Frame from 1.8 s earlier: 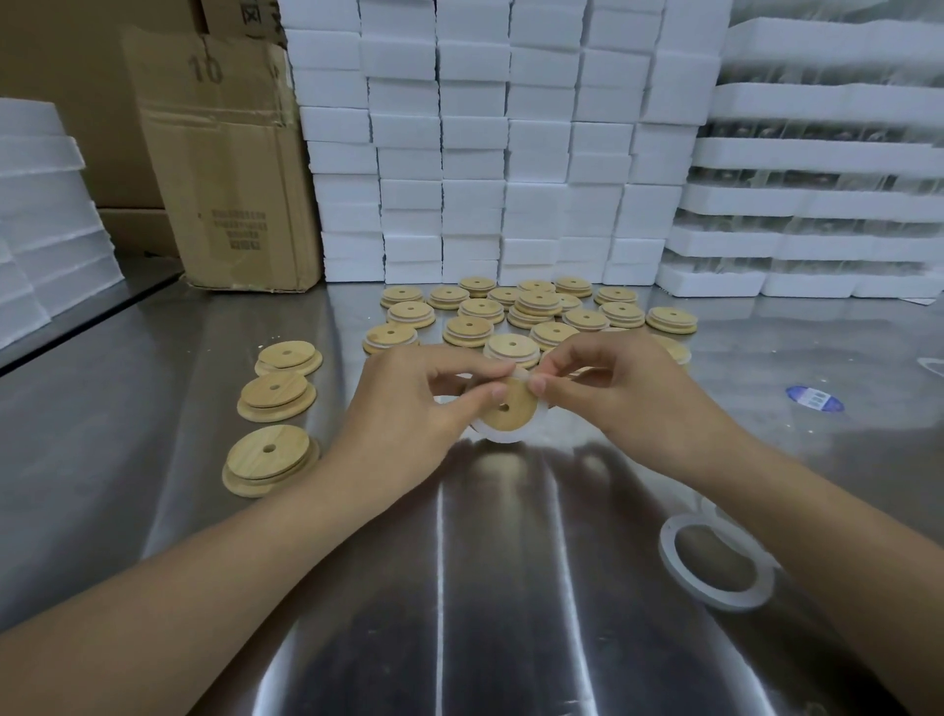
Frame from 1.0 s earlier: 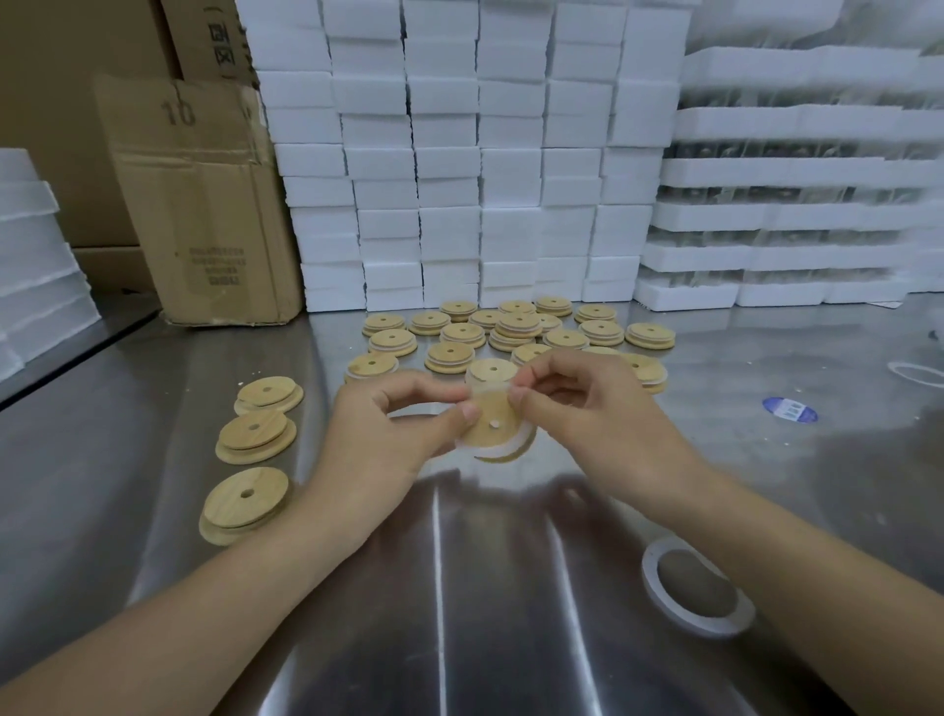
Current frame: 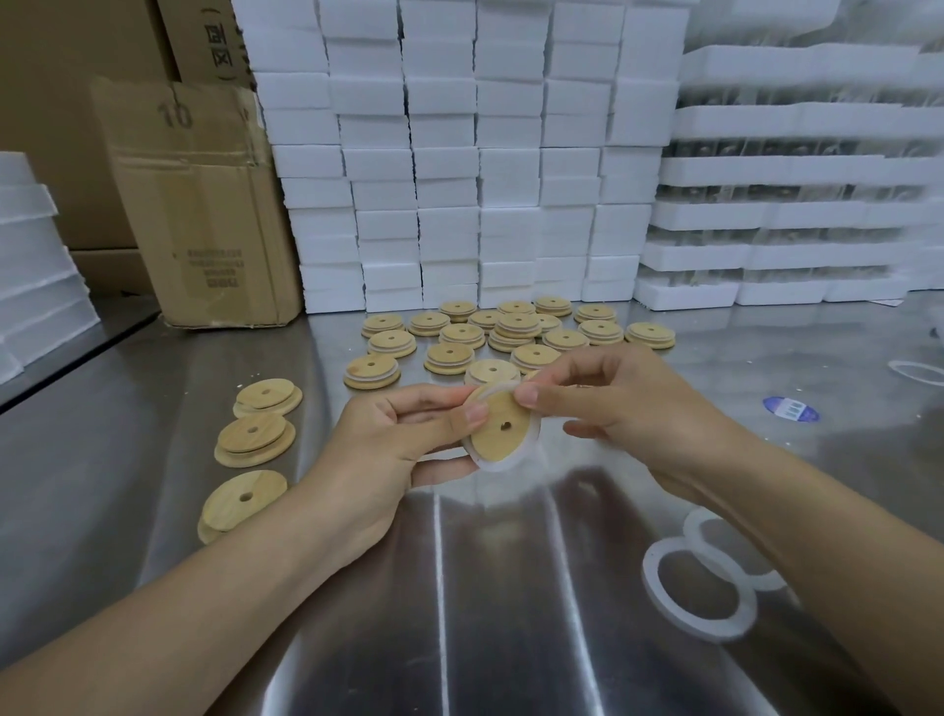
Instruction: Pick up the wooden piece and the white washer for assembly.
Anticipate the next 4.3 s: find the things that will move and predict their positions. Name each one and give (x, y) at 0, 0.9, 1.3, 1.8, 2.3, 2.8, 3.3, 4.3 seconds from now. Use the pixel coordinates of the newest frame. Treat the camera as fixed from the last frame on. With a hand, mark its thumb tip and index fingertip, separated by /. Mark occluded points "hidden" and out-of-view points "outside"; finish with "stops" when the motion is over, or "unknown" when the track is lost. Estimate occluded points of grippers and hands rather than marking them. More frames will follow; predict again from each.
round wooden lid: (501, 425) (509, 429) (493, 415) (493, 427) (487, 406) (482, 431) (482, 438) (489, 419)
white silicone washer: (501, 425) (509, 424) (496, 407) (495, 423) (491, 400) (485, 423) (484, 435) (489, 415)
left hand: (483, 412)/(485, 396) (481, 407)/(496, 398) (460, 398)/(476, 390) (482, 408)/(491, 384) (458, 394)/(472, 380) (479, 413)/(485, 392) (485, 413)/(491, 391) (473, 396)/(480, 381)
right hand: (519, 393)/(527, 400) (530, 386)/(531, 394) (524, 398)/(533, 406) (512, 403)/(520, 408) (509, 380)/(516, 413) (487, 407)/(513, 421) (496, 412)/(505, 416) (504, 387)/(514, 395)

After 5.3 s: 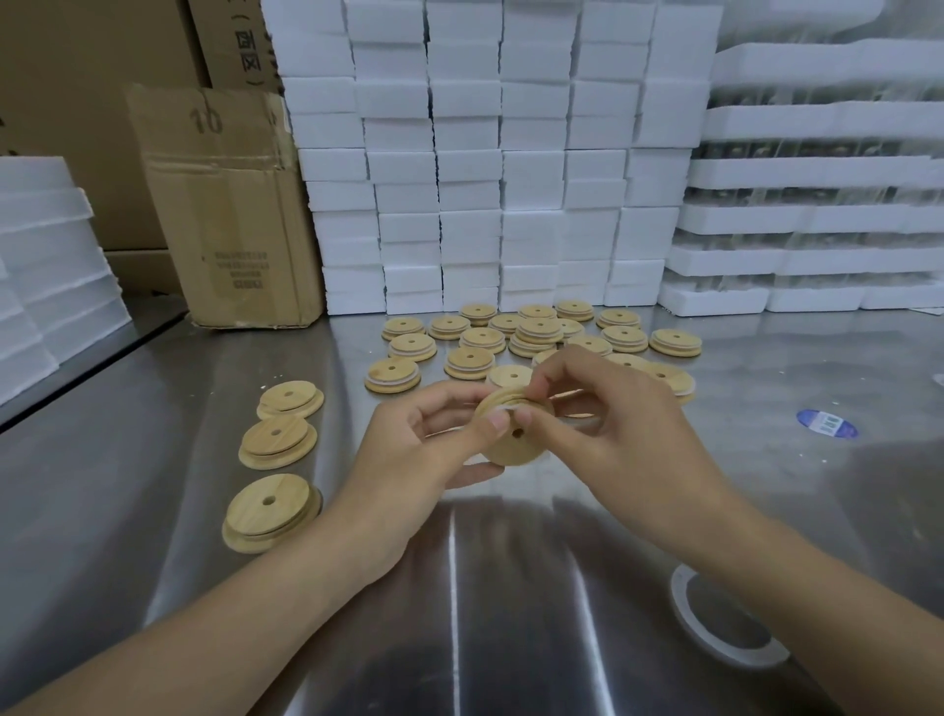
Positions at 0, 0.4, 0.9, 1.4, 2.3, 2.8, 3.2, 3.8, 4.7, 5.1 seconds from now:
round wooden lid: (515, 428) (506, 436) (515, 441) (519, 440) (513, 431) (496, 416) (500, 454) (493, 419) (529, 455) (523, 404)
white silicone washer: (515, 421) (506, 427) (510, 438) (519, 439) (513, 422) (502, 404) (502, 405) (501, 406) (530, 442) (525, 403)
left hand: (502, 416)/(506, 397) (488, 405)/(507, 392) (497, 412)/(512, 399) (506, 416)/(519, 400) (500, 409)/(513, 389) (468, 388)/(492, 377) (512, 420)/(534, 403) (472, 380)/(503, 376) (507, 439)/(521, 415) (489, 418)/(492, 392)
right hand: (518, 411)/(533, 406) (518, 405)/(527, 411) (520, 407)/(525, 404) (530, 402)/(533, 411) (537, 397)/(536, 408) (529, 392)/(536, 410) (520, 426)/(532, 434) (531, 385)/(547, 412) (534, 403)/(539, 407) (543, 421)/(543, 397)

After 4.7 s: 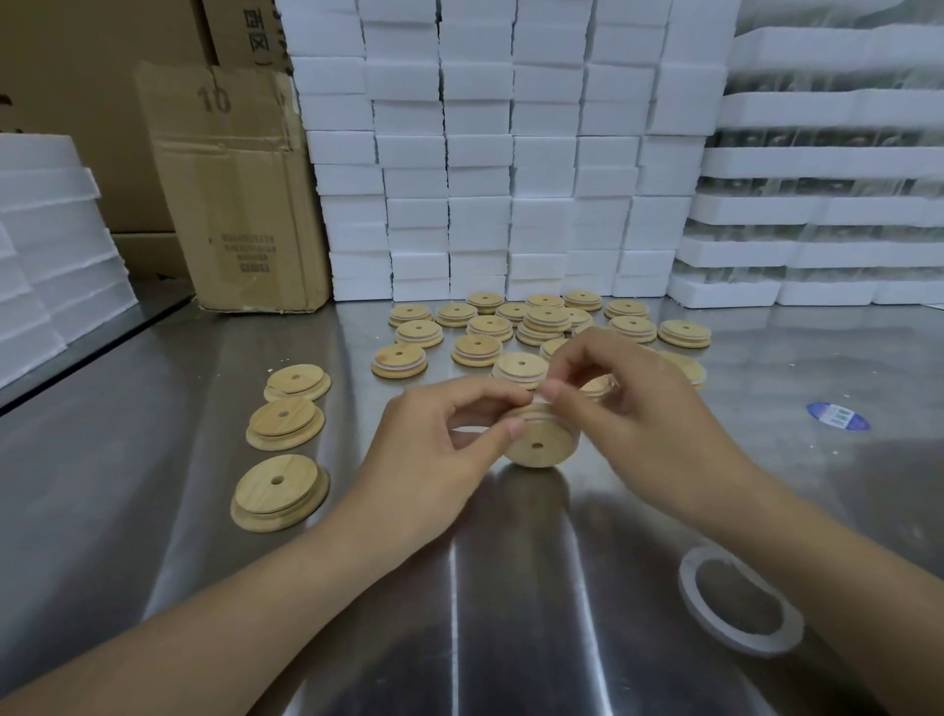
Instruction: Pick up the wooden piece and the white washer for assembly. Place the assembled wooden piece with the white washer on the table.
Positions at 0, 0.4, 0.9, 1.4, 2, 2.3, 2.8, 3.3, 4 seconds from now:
round wooden lid: (540, 438) (534, 387) (526, 383) (626, 327) (640, 351) (647, 365) (674, 370) stops
white silicone washer: (540, 427) (535, 387) (526, 384) (625, 331) (643, 348) (653, 358) (672, 375) stops
round wooden lid: (279, 490) (279, 490) (279, 490) (279, 490) (285, 486) (340, 483) (471, 444) (456, 442) (456, 398)
white silicone washer: (740, 599) (740, 599) (740, 599) (740, 599) (740, 599) (740, 599) (749, 610) (558, 456) (713, 306)
left hand: (516, 424)/(531, 400) (498, 403)/(503, 377) (499, 395)/(491, 367) (458, 357)/(478, 351) (275, 538)/(325, 439) (358, 517)/(369, 455) (517, 456)/(485, 406) (487, 450)/(457, 410) (457, 417)/(458, 361)
right hand: (544, 388)/(550, 391) (553, 406)/(554, 382) (542, 429)/(520, 347) (610, 357)/(633, 311) (576, 408)/(584, 376) (600, 390)/(602, 380) (724, 588)/(706, 563) (548, 429)/(545, 431) (721, 272)/(740, 278)

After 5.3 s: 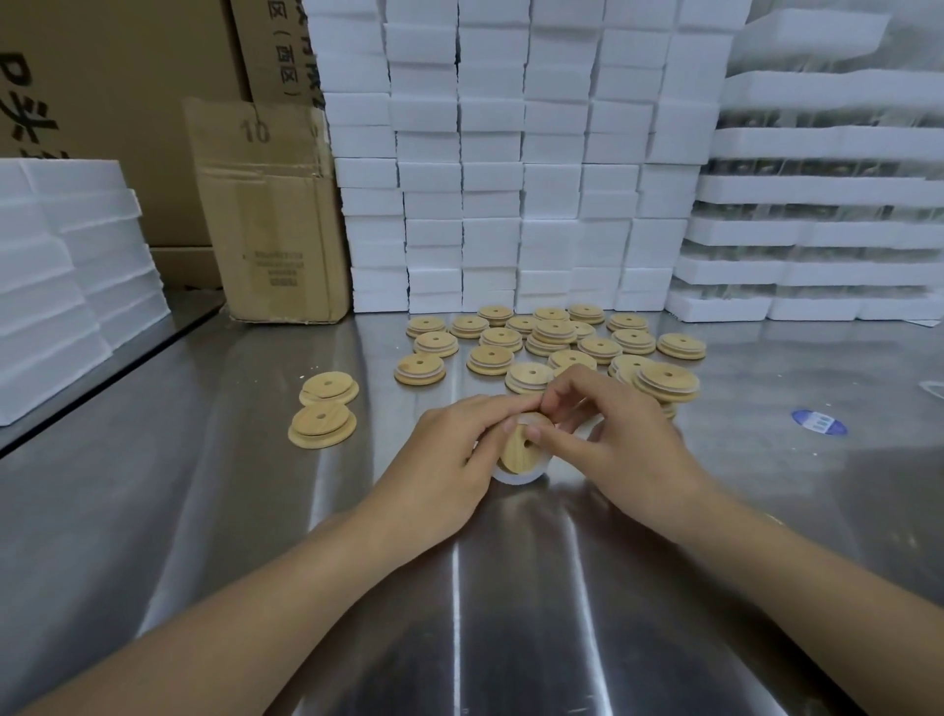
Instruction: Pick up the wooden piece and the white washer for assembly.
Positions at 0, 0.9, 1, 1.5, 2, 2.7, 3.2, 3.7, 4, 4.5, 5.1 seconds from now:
round wooden lid: (521, 447) (519, 438) (519, 437) (526, 439) (525, 435) (526, 421) (524, 415) (521, 433) (520, 432) (548, 445) (530, 426)
white silicone washer: (521, 455) (518, 437) (518, 438) (526, 446) (525, 435) (529, 422) (525, 414) (524, 428) (522, 427) (551, 439) (533, 421)
left hand: (505, 418)/(543, 392) (508, 419)/(535, 400) (504, 416)/(529, 394) (517, 424)/(531, 399) (507, 426)/(522, 384) (510, 414)/(513, 389) (504, 414)/(502, 398) (519, 417)/(525, 398) (517, 412)/(521, 394) (535, 430)/(532, 416) (522, 418)/(516, 400)
right hand: (528, 430)/(548, 419) (541, 414)/(550, 420) (541, 418)/(551, 423) (558, 447)/(567, 450) (546, 414)/(553, 417) (553, 399)/(560, 405) (551, 401)/(559, 406) (549, 407)/(553, 415) (550, 407)/(552, 417) (587, 425)/(590, 433) (562, 459)/(555, 447)

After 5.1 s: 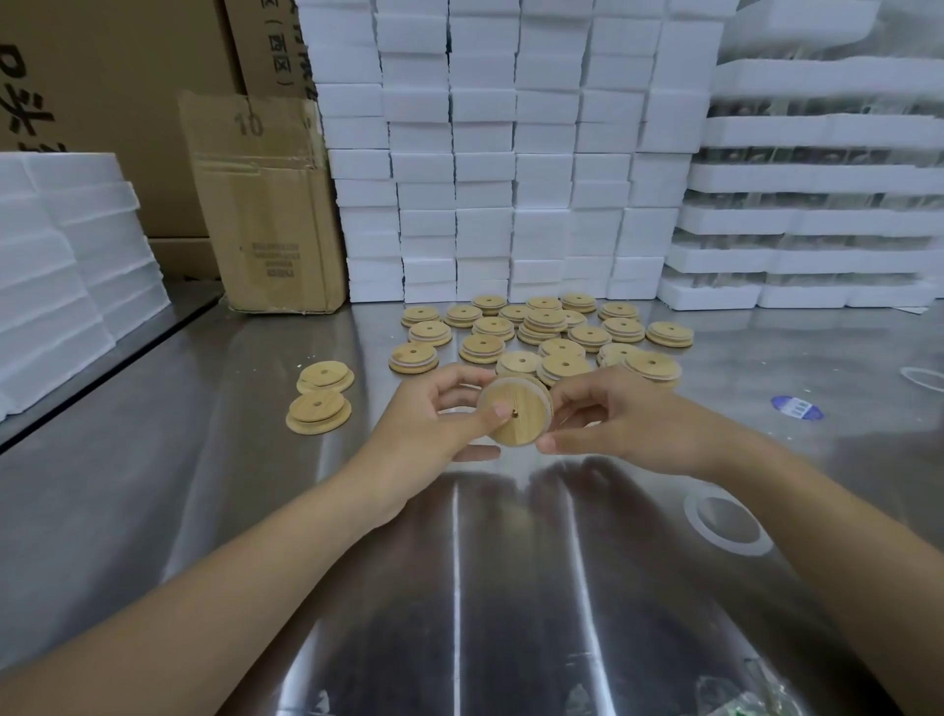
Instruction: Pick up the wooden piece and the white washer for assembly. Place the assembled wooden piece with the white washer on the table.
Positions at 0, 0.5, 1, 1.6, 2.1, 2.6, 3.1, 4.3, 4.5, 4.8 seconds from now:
round wooden lid: (515, 412) (525, 435) (564, 360) (579, 347) stops
white silicone washer: (518, 407) (525, 441) (565, 365) (578, 351) stops
round wooden lid: (317, 410) (317, 410) (317, 410) (336, 404) (393, 408) (433, 395) (494, 403) (514, 416) stops
white silicone washer: (729, 520) (729, 520) (729, 520) (729, 520) (667, 514) (515, 474) (504, 436) (512, 414) stops
left hand: (506, 405)/(501, 388) (500, 419)/(500, 431) (432, 389)/(446, 389) (352, 398)/(351, 390) (416, 412)/(385, 381) (462, 414)/(438, 367) (482, 380)/(498, 363) (506, 391)/(526, 374) (499, 392)/(517, 379) (488, 391)/(508, 382)
right hand: (544, 443)/(538, 432) (550, 443)/(536, 418) (547, 381)/(570, 346) (669, 345)/(679, 350) (718, 527)/(723, 528) (515, 444)/(518, 441) (516, 408)/(516, 410) (526, 387)/(532, 392) (531, 389)/(535, 395) (538, 407)/(542, 415)

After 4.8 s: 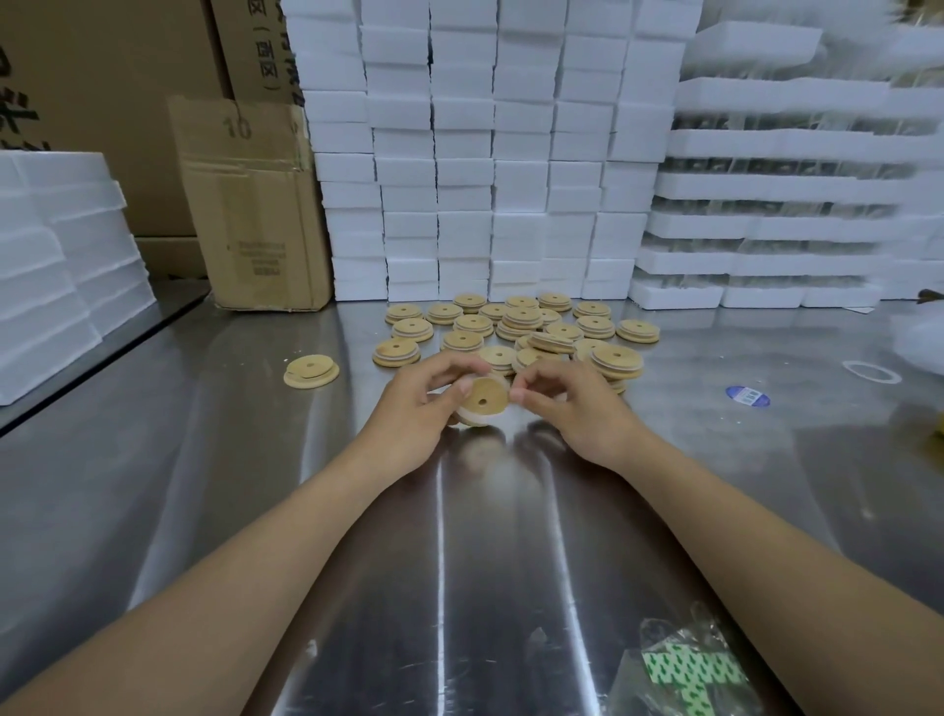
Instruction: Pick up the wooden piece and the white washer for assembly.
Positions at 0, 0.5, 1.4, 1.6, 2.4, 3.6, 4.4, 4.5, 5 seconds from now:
round wooden lid: (485, 396) (489, 402) (486, 402) (488, 400) (471, 375) (474, 373) (477, 397) (476, 386) (479, 383)
white silicone washer: (484, 402) (489, 403) (489, 400) (491, 397) (483, 372) (480, 379) (471, 407) (469, 396) (470, 396)
left hand: (465, 380)/(484, 371) (476, 392)/(488, 364) (473, 392)/(475, 378) (478, 391)/(478, 370) (462, 361)/(464, 350) (479, 373)/(469, 348) (489, 404)/(471, 367) (484, 390)/(471, 359) (486, 392)/(487, 367)
right hand: (512, 394)/(515, 401) (506, 380)/(508, 385) (507, 393)/(514, 394) (506, 386)/(511, 387) (505, 367)/(505, 372) (501, 364)/(506, 357) (707, 308)/(691, 314) (756, 334)/(741, 339) (880, 381)/(874, 373)

